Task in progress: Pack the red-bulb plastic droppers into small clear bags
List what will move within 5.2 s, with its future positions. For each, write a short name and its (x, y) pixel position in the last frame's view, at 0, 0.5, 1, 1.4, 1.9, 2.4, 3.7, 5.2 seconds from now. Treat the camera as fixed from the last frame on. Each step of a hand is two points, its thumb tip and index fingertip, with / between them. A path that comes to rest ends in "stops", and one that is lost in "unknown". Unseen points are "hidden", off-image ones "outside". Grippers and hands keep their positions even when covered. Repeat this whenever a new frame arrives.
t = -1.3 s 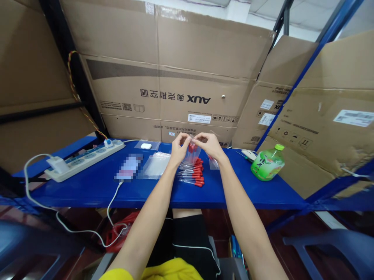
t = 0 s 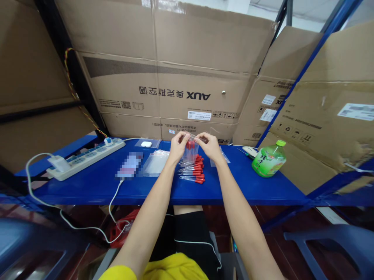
clear zip bag of red droppers: (191, 149) (191, 150) (194, 150) (198, 150) (201, 152) (217, 154) (222, 162) (222, 162)
small clear zip bag: (156, 163) (156, 163) (156, 163) (156, 163) (156, 163) (156, 163) (163, 161) (185, 143)
left hand: (191, 135)/(189, 139) (194, 137)/(193, 141) (196, 139)/(194, 142) (194, 137)/(193, 139) (196, 138)/(196, 140) (188, 133)/(192, 138) (166, 155)/(163, 149) (189, 144)/(187, 147)
right hand: (195, 139)/(196, 141) (198, 139)/(198, 140) (198, 140)/(197, 141) (203, 137)/(202, 140) (203, 140)/(202, 141) (221, 140)/(218, 145) (188, 155)/(186, 157) (189, 145)/(189, 147)

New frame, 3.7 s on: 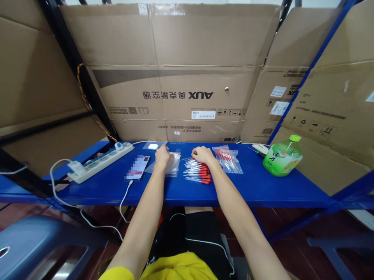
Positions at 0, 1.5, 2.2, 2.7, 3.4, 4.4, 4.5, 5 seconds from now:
small clear zip bag: (169, 163) (188, 144) (189, 141) (180, 139) (167, 143) (158, 145) (158, 146) (175, 145)
red-bulb plastic dropper: hidden hidden hidden hidden hidden (191, 154) (190, 149) (183, 148)
left hand: (172, 156)/(169, 150) (193, 145)/(192, 147) (193, 147)/(192, 150) (189, 136)/(193, 140) (172, 139)/(174, 140) (158, 139)/(163, 140) (157, 139)/(163, 140) (177, 139)/(182, 142)
right hand: (194, 155)/(192, 157) (194, 146)/(194, 147) (199, 145)/(199, 143) (193, 147)/(189, 145) (194, 156)/(195, 156) (196, 149)/(195, 151) (197, 145)/(196, 147) (187, 150)/(189, 150)

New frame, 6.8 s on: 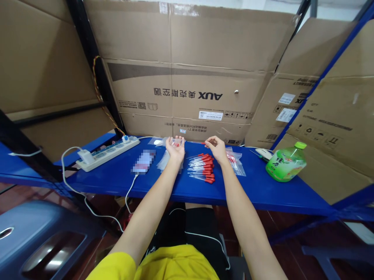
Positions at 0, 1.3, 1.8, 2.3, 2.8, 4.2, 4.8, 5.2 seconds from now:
small clear zip bag: (171, 142) (177, 146) (173, 142) (175, 142) (179, 139) (181, 144) (174, 144) (173, 143)
red-bulb plastic dropper: (200, 142) (191, 183) (192, 179) (191, 145) (188, 144) hidden hidden hidden
red-bulb plastic dropper: hidden hidden hidden hidden hidden hidden (196, 154) (194, 143)
left hand: (171, 137)/(172, 139) (182, 141)/(184, 143) (174, 137)/(176, 137) (178, 137)/(182, 137) (187, 138)/(186, 135) (185, 140)/(186, 140) (173, 138)/(175, 138) (172, 138)/(175, 137)
right hand: (205, 142)/(207, 142) (190, 161)/(193, 162) (185, 169)/(188, 171) (195, 148)/(197, 146) (191, 151)/(187, 149) (202, 154)/(201, 153) (202, 152)/(201, 150) (200, 141)/(202, 142)

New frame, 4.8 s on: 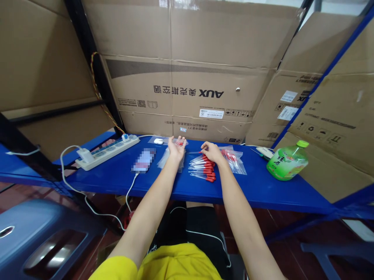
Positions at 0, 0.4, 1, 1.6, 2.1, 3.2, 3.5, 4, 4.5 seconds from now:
small clear zip bag: (174, 142) (174, 142) (182, 143) (182, 143) (181, 142) (176, 142) (173, 141) (175, 140) (182, 140)
red-bulb plastic dropper: (197, 152) (195, 142) (190, 146) (188, 145) (183, 144) hidden hidden hidden hidden
red-bulb plastic dropper: hidden (195, 153) hidden hidden hidden (192, 153) (192, 151) (191, 145) (187, 142)
left hand: (174, 137)/(176, 136) (173, 137)/(176, 136) (186, 139)/(192, 136) (188, 139)/(193, 137) (185, 140)/(186, 136) (176, 138)/(180, 133) (174, 137)/(177, 132) (176, 137)/(178, 134) (185, 139)/(191, 133)
right hand: (203, 151)/(201, 149) (201, 140)/(203, 141) (191, 146)/(192, 150) (191, 147)/(191, 148) (196, 147)/(190, 147) (198, 150)/(196, 151) (198, 150)/(194, 150) (191, 145)/(192, 145) (190, 147)/(189, 145)

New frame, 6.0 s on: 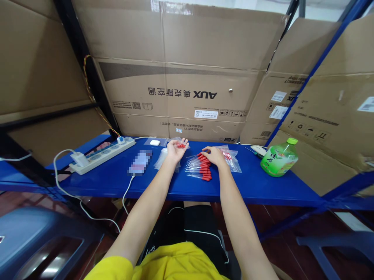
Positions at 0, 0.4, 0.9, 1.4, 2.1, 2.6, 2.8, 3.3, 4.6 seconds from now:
small clear zip bag: (178, 144) (177, 144) (175, 143) (172, 142) (180, 140) (182, 138) (184, 137) (191, 145) (190, 146)
red-bulb plastic dropper: (197, 156) (197, 155) (193, 151) (185, 143) (182, 144) (184, 143) hidden hidden hidden
left hand: (179, 142)/(181, 137) (178, 141)/(180, 136) (175, 140)/(177, 136) (173, 138)/(174, 136) (182, 139)/(190, 134) (187, 140)/(191, 137) (189, 138)/(190, 140) (191, 141)/(186, 150) (192, 140)/(190, 146)
right hand: (203, 153)/(202, 151) (203, 153)/(201, 155) (197, 148)/(197, 149) (191, 143)/(192, 143) (184, 148)/(182, 146) (186, 149)/(185, 143) (188, 146)/(188, 145) (193, 144)/(194, 144) (192, 143)/(193, 144)

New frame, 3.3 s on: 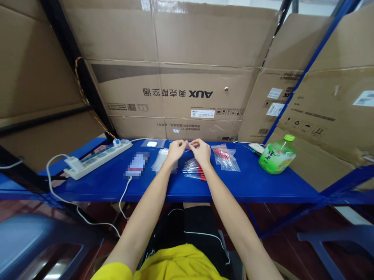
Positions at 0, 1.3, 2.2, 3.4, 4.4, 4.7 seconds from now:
small clear zip bag: (188, 145) (187, 146) (188, 152) (188, 156) (188, 156) (186, 152)
left hand: (188, 142)/(183, 150) (189, 140)/(187, 146) (187, 137)/(187, 139) (191, 139)/(189, 144) (192, 141)/(190, 144) (188, 137)/(187, 141)

